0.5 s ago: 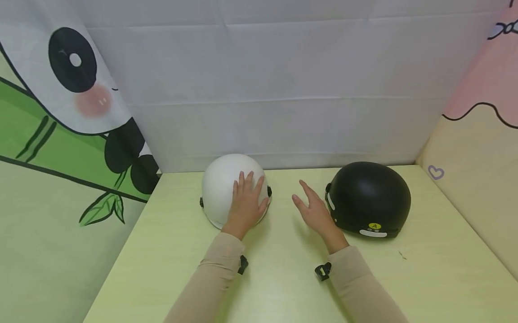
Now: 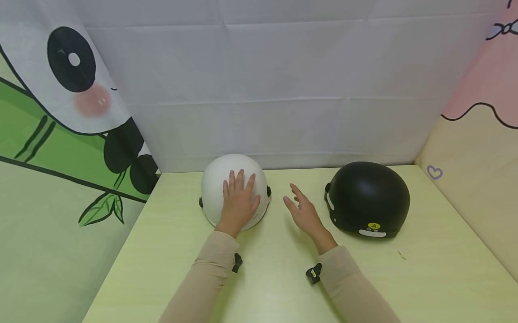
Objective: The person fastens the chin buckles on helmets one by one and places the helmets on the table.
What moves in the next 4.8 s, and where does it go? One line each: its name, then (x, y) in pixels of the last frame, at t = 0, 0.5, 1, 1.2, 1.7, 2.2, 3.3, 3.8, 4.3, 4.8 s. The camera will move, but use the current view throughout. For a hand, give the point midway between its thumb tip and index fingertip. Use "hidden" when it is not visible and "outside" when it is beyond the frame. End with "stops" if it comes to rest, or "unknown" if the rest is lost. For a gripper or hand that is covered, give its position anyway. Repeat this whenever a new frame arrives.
left hand: (250, 184) (244, 182) (242, 182) (241, 182) (241, 179) (236, 178) (232, 177) (232, 175) unknown
right hand: (280, 189) (270, 191) (264, 192) (261, 191) (259, 188) (255, 186) (252, 185) (254, 182) (255, 178) (254, 177)

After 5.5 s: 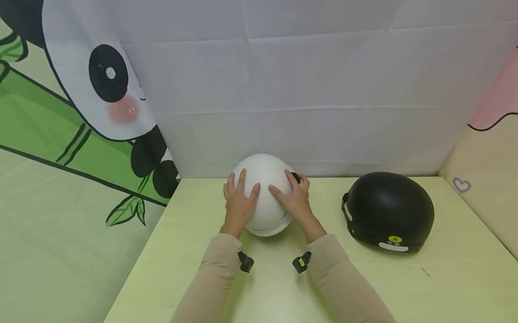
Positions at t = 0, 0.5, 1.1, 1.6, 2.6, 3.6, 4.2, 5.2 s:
right hand: (272, 177) (268, 174) (266, 173) (265, 173) (274, 164) (279, 167) (277, 168) (270, 173)

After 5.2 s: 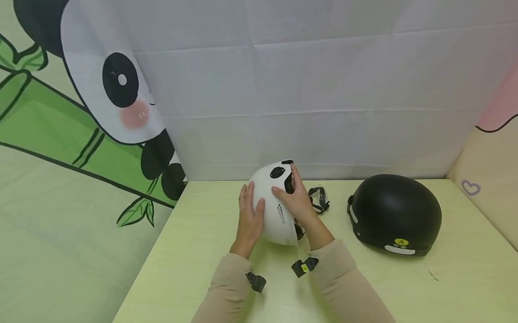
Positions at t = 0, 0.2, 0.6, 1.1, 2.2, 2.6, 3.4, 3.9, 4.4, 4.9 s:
left hand: (250, 189) (252, 186) (257, 181) (262, 179) (258, 180) (254, 179) (251, 179) (249, 181) (247, 183) (242, 184)
right hand: (276, 175) (276, 174) (281, 175) (295, 182) (290, 206) (290, 211) (286, 219) (285, 219) (287, 217) (294, 212)

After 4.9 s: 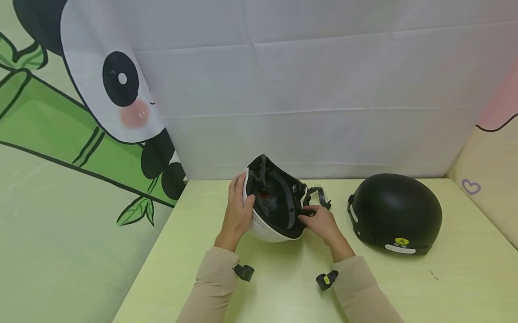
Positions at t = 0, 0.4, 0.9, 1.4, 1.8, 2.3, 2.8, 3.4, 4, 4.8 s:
white helmet: (274, 201) (276, 203) (275, 214) (277, 225) (280, 231) (282, 234) stops
left hand: (242, 183) (238, 192) (231, 213) (231, 227) (233, 234) (235, 239) (237, 239) (232, 223) (249, 204) (265, 227)
right hand: (294, 211) (301, 211) (304, 214) (308, 221) (310, 224) (313, 227) (313, 228) (315, 217) (329, 205) (327, 205)

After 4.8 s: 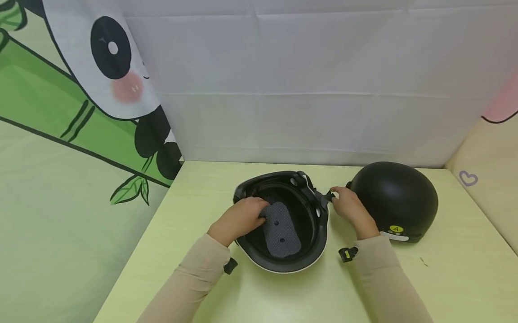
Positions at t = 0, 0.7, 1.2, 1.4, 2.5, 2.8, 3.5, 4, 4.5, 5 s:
left hand: (261, 212) (258, 222) (251, 226) (250, 226) (256, 224) (257, 224) (257, 227) (256, 228) (257, 227) (259, 225)

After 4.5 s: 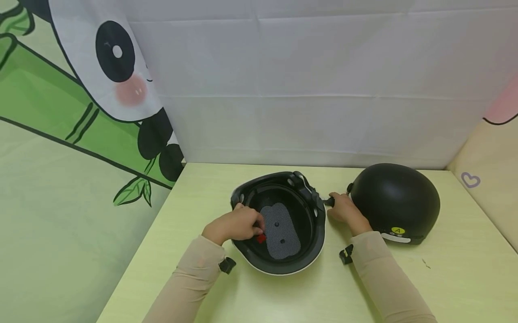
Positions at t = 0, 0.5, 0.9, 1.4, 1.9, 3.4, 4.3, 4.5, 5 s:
left hand: (257, 231) (259, 229) (260, 223) (259, 213) (258, 207) (261, 203) (272, 201) stops
right hand: (323, 201) (324, 205) (323, 206) (322, 202) (322, 192) (315, 188) (301, 194) (296, 198) (290, 200)

